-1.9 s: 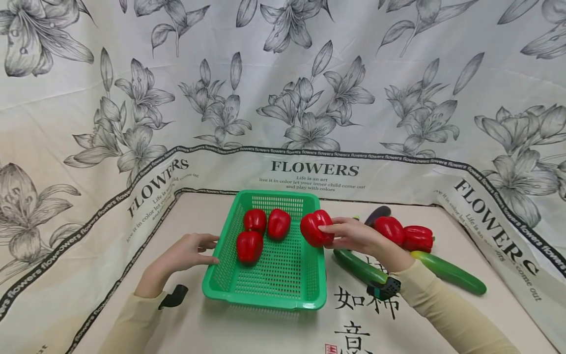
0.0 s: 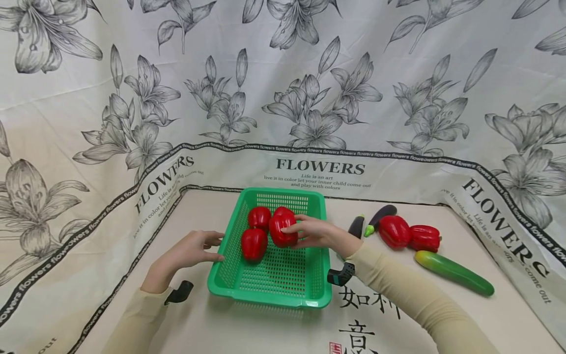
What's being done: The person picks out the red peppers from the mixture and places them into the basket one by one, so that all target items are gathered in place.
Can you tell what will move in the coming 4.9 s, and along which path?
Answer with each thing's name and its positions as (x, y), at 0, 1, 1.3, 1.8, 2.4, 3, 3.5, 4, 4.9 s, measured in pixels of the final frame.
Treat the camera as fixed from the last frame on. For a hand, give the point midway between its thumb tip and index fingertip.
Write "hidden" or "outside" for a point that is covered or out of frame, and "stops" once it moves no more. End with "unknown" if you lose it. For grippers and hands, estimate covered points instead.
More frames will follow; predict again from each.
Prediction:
red bell pepper: (283, 230) (278, 235) (278, 236) (279, 238) (280, 242) (279, 245) stops
right hand: (294, 224) (289, 232) (287, 235) (288, 236) (292, 238) (292, 238) (295, 237) (300, 235) (318, 225)

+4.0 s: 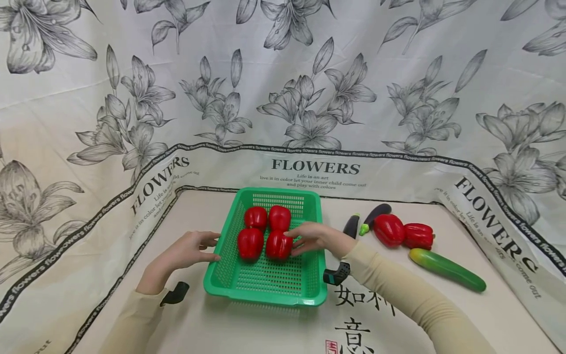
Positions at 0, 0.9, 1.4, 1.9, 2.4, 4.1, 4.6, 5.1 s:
right hand: (296, 234) (314, 224) (337, 214) (362, 210) (390, 211) (443, 238) (436, 242) (430, 234)

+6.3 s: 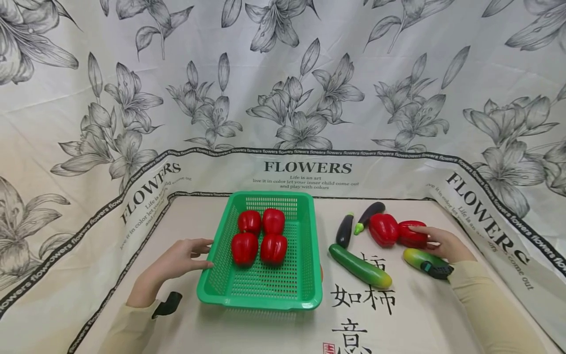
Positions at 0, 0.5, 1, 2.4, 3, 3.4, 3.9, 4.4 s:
red bell pepper: hidden hidden (423, 230) (403, 226) (383, 230) (371, 231) (356, 232) (338, 233)

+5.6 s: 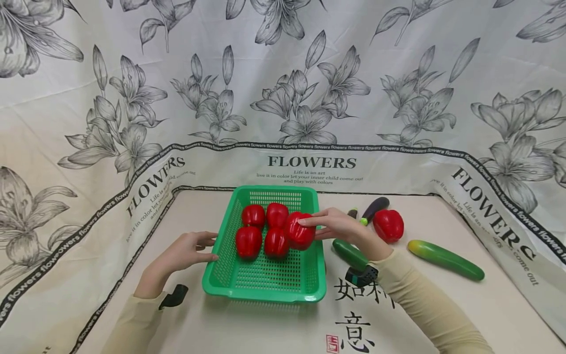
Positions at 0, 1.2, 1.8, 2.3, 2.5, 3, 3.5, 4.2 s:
red bell pepper: (300, 231) (265, 245) (253, 255) (246, 264) (244, 265) (244, 273) (245, 276) (250, 275)
right hand: (311, 222) (275, 236) (264, 244) (255, 255) (254, 257) (253, 267) (254, 271) (261, 268)

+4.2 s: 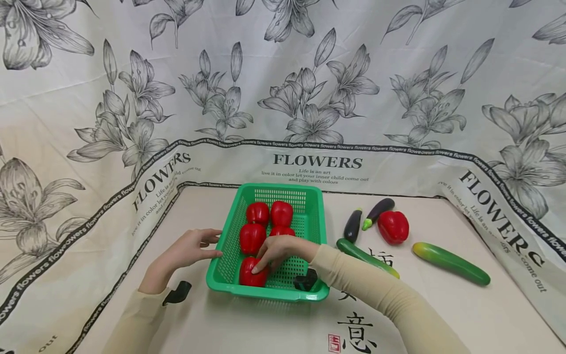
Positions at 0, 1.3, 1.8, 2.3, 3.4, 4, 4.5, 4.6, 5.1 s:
right hand: (265, 266) (265, 271) (268, 265) (281, 253) (326, 223) (360, 211) (392, 201) (397, 201) (412, 207)

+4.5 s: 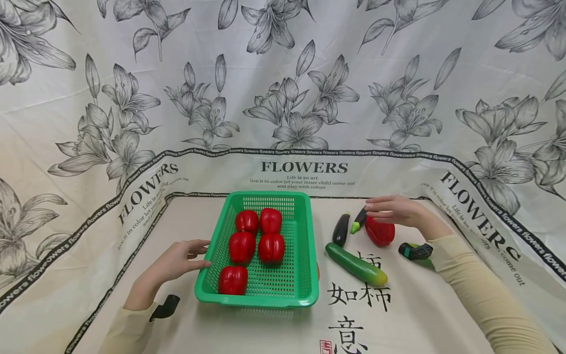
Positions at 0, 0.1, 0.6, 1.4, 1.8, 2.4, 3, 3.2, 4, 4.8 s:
red bell pepper: (379, 231) (379, 231) (379, 231) (379, 229) (377, 229) (375, 229) (374, 228) (375, 227) (379, 226) (365, 226)
right hand: (377, 204) (382, 204) (397, 208) (395, 221) (393, 222) unknown

